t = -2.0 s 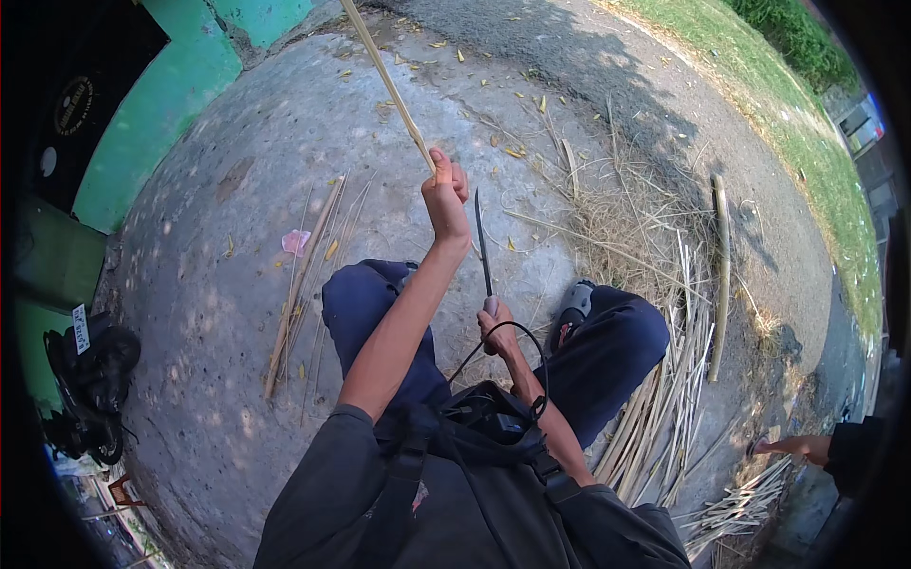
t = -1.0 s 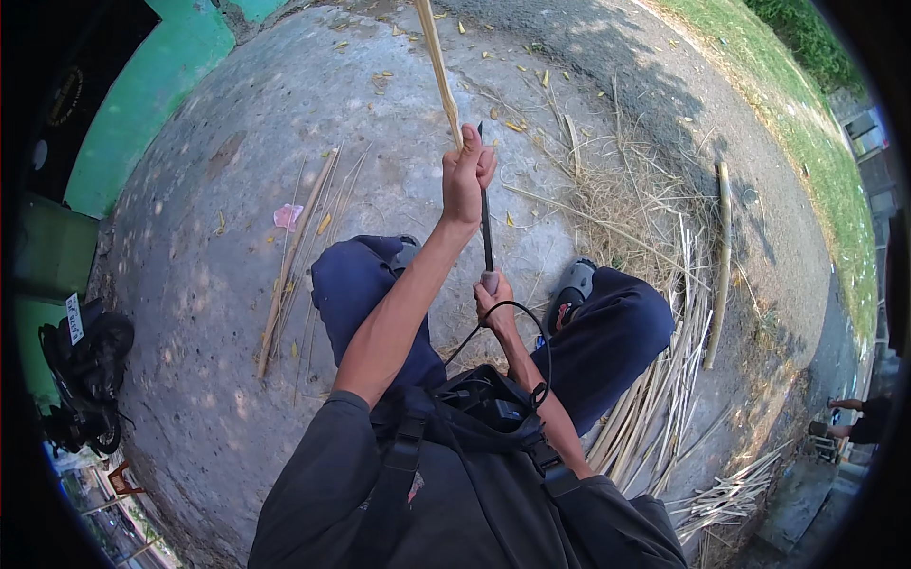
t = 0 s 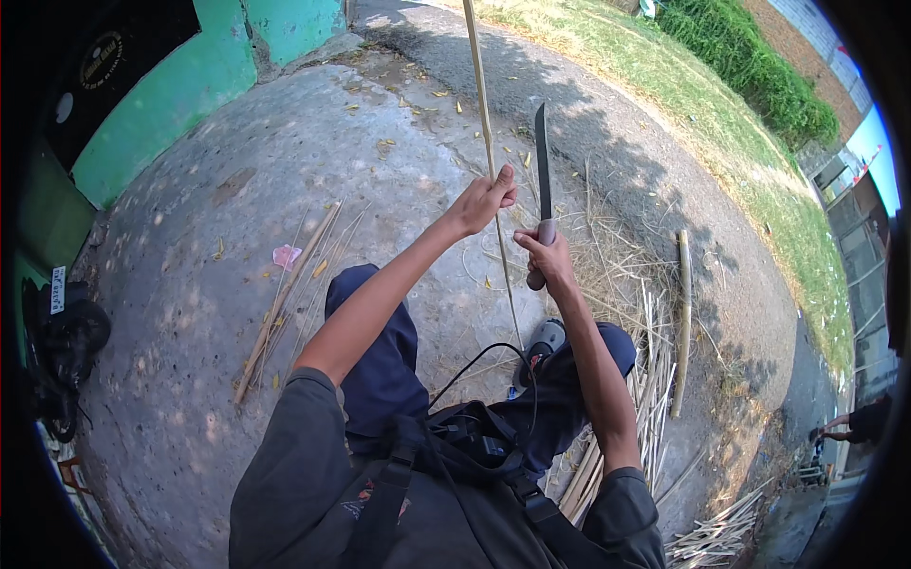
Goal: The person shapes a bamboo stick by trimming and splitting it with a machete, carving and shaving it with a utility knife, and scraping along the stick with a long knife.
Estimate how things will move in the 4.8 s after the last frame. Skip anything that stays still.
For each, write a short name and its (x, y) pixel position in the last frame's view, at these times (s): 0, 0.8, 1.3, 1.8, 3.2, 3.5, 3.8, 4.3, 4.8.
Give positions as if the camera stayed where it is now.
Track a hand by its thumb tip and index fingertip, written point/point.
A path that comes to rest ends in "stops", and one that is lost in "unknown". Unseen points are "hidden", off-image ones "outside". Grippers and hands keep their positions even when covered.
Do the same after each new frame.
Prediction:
long thin bamboo stick: (490, 156) (543, 193) (554, 166) (571, 159) (548, 212) (541, 211) (546, 217) (515, 190) (505, 202)
machete with wooden handle: (545, 196) (579, 191) (585, 188) (591, 192) (579, 215) (568, 216) (572, 217) (547, 211) (537, 219)
left hand: (514, 168)/(493, 203) (461, 370)/(461, 337) (377, 562)/(439, 557) (397, 557)/(423, 546) unknown
right hand: (518, 239)/(530, 242) (528, 225)/(545, 224) (533, 232)/(553, 229) (540, 237)/(556, 228) (535, 258)/(555, 252) (530, 259)/(547, 251) (533, 260)/(551, 253) (505, 261)/(526, 254) (490, 260)/(502, 259)

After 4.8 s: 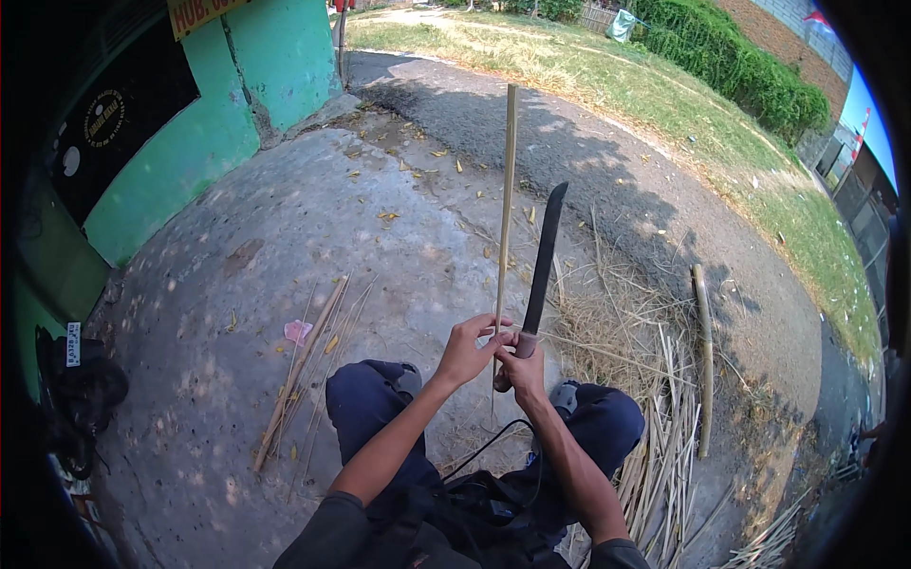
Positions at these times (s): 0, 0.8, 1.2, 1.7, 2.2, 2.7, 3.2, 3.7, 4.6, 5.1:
long thin bamboo stick: (501, 284) (518, 284) (518, 287) (480, 260) (476, 296) (480, 293) (484, 297) (480, 302) stops
machete with wooden handle: (537, 296) (558, 271) (562, 269) (545, 273) (490, 305) (489, 303) (489, 300) (484, 295) stops
left hand: (509, 336)/(505, 317) (507, 350)/(514, 340) (516, 307)/(512, 264) (473, 171)/(488, 220) (458, 184)/(475, 219) (453, 192)/(469, 226) (450, 195)/(468, 227) (431, 197)/(454, 230) stops
right hand: (492, 345)/(504, 342) (513, 325)/(529, 327) (513, 329)/(532, 331) (505, 331)/(520, 336) (504, 346)/(487, 371) (494, 343)/(481, 369) (487, 343)/(486, 369) (480, 339)/(480, 362) (474, 328)/(480, 353) (475, 328)/(481, 355)

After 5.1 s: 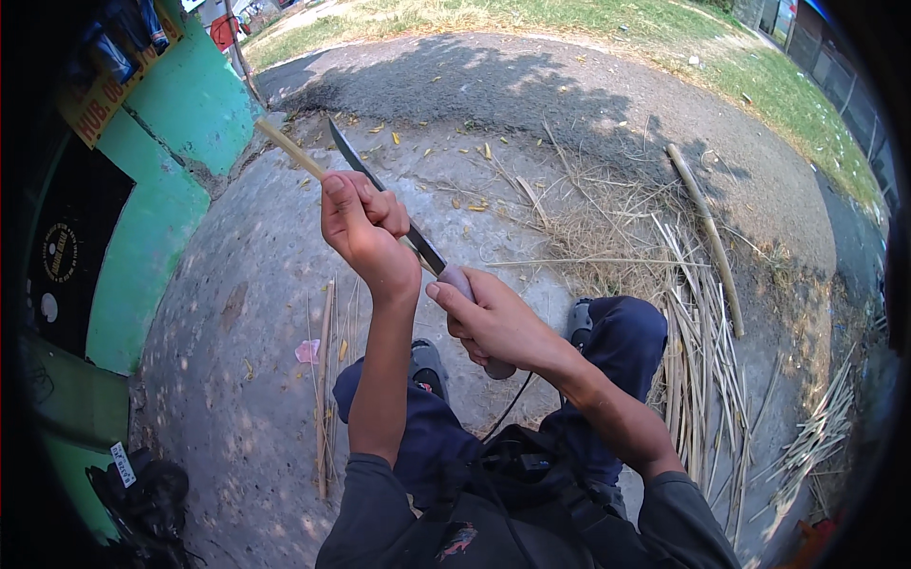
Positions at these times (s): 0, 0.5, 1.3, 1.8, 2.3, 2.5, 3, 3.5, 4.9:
long thin bamboo stick: (424, 263) (421, 268) (417, 265) (420, 268) (424, 271) (421, 270) (426, 270) (422, 270) (374, 257)
left hand: (323, 176)/(363, 200) (315, 177)/(356, 201) (315, 177)/(358, 201) (321, 174)/(364, 202) (322, 176)/(364, 206) (321, 176)/(362, 206) (325, 177)/(366, 207) (320, 177)/(363, 207) (292, 187)/(324, 226)
right hand: (434, 288)/(454, 312) (430, 291)/(449, 314) (422, 285)/(443, 306) (431, 289)/(451, 312) (433, 296)/(450, 319) (432, 294)/(449, 316) (433, 294)/(451, 316) (430, 291)/(449, 315) (450, 318)/(458, 302)

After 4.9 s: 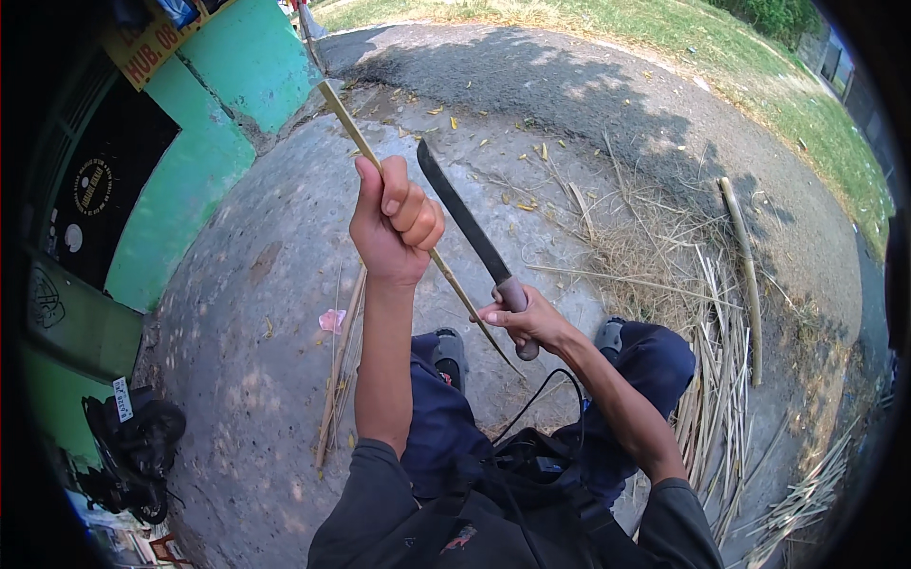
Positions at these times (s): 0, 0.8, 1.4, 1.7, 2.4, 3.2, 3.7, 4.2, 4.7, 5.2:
long thin bamboo stick: (430, 249) (488, 211) (432, 230) (426, 235) (450, 225) (433, 228) (412, 236) stops
machete with wooden handle: (488, 256) (539, 212) (558, 286) (545, 308) (519, 299) (546, 338) (548, 347) stops
left hand: (352, 161)/(382, 208) (501, 213)/(497, 204) (427, 200)/(453, 221) (436, 198)/(462, 215) (438, 200)/(472, 245) (415, 203)/(451, 243) (382, 205)/(421, 240) stops
right hand: (489, 317)/(499, 302) (499, 275)/(522, 260) (548, 315)/(554, 326) (541, 343)/(552, 344) (517, 340)/(527, 341) (540, 363)/(550, 367) (543, 368)/(552, 377) stops

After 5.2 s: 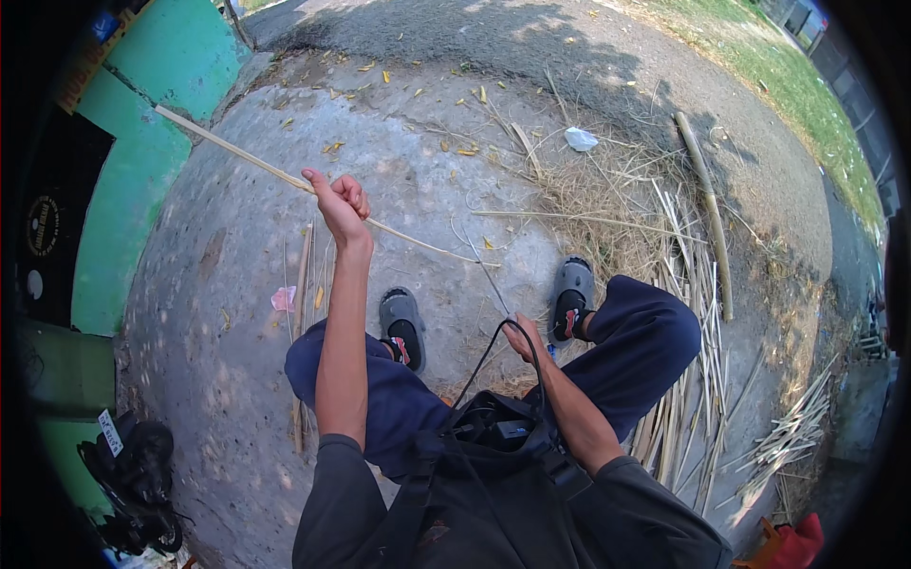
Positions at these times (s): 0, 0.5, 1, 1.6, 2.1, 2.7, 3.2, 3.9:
long thin bamboo stick: (339, 203) (341, 201) (340, 207) (341, 205) (274, 215) (257, 220) (284, 217) (318, 211)
machete with wooden handle: (500, 297) (511, 300) (514, 298) (514, 298) (516, 302) (493, 280) stops
left hand: (303, 172)/(347, 203) (306, 171)/(351, 203) (307, 173)/(352, 204) (309, 172)/(355, 204) (226, 191)/(284, 210) (174, 231)/(233, 223) (200, 206)/(262, 212) (268, 185)/(321, 204)
right hand: (506, 325)/(516, 327) (520, 332)/(525, 331) (524, 339)/(529, 339) (526, 339)/(527, 338) (520, 331)/(526, 333) (523, 263)/(527, 254) (686, 280)/(684, 274) (556, 366)/(561, 358)

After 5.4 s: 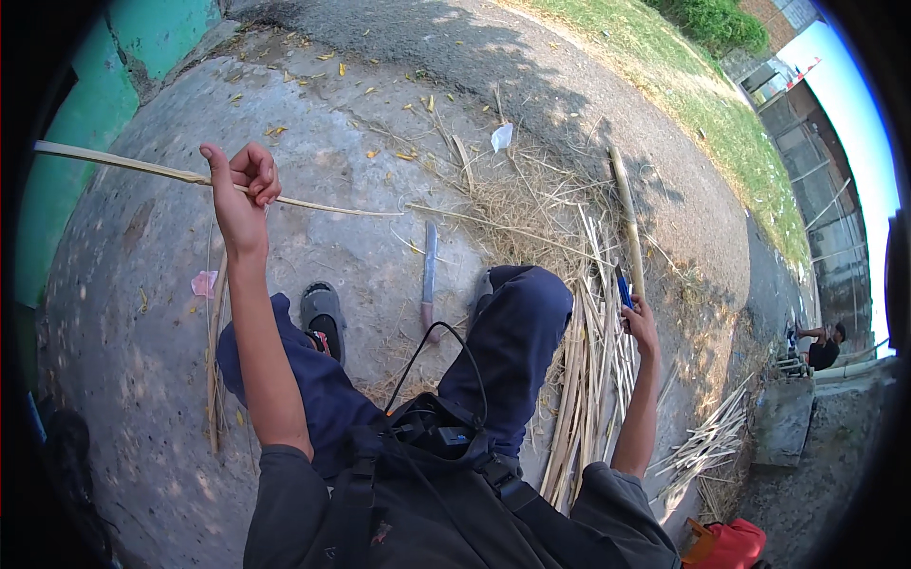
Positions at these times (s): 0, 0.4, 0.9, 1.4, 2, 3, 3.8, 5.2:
long thin bamboo stick: (245, 191) (271, 191) (273, 179) (278, 173) (270, 180) (265, 192) (328, 120) (417, 108)
blue utility knife: (623, 289) (574, 220) (445, 209) (436, 184) (434, 164) (427, 132) (408, 138) (443, 120)
left hand: (202, 144)/(255, 181) (242, 137)/(294, 182) (268, 137)/(311, 189) (267, 131)/(312, 179) (258, 137)/(307, 183) (172, 166)/(229, 190) (335, 164)/(325, 134) (396, 210)/(400, 205)
right hand: (624, 306)/(625, 300) (590, 211)/(580, 225) (452, 207)/(451, 196) (441, 186)/(442, 167) (446, 165)/(452, 164) (418, 170)/(425, 162) (388, 179)/(413, 174) (412, 144)/(432, 148)

